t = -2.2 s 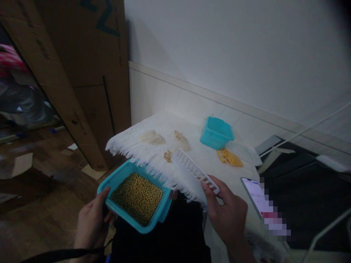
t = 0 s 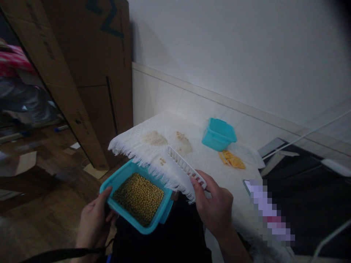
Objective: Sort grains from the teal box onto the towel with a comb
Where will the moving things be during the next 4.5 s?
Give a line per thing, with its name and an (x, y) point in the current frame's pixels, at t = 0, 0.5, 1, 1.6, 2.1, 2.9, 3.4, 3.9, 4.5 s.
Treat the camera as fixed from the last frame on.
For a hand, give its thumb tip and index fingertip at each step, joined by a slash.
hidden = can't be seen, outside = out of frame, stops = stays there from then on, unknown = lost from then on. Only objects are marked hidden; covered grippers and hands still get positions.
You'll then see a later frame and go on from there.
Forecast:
white slotted plastic comb: (184, 169) (184, 173) (181, 167) (200, 172) (197, 171) (188, 172) (199, 168) (192, 169) (184, 167)
small cluster of loose soybeans: (162, 161) (161, 161) (162, 159) (172, 156) (171, 156) (167, 165) (172, 155) (170, 156) (167, 162)
right hand: (195, 177)/(189, 173) (195, 181)/(188, 177) (193, 173)/(184, 171) (212, 178)/(210, 177) (208, 179)/(205, 176) (197, 178)/(192, 175) (209, 176)/(207, 173) (203, 176)/(198, 173) (195, 175)/(189, 172)

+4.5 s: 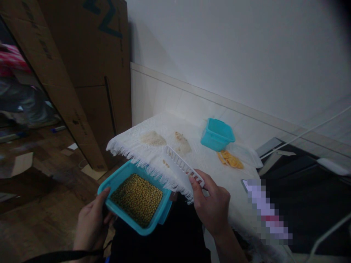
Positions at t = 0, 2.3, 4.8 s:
white slotted plastic comb: (183, 168) (196, 160) (177, 153)
small cluster of loose soybeans: (166, 163) (168, 152) (162, 153)
right hand: (194, 176)/(188, 172) (203, 161)/(205, 157) (186, 158)/(183, 153)

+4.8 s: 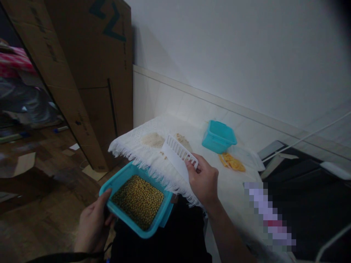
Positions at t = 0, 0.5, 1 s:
right hand: (187, 160)/(185, 155) (191, 166)/(189, 162) (188, 166)/(185, 162)

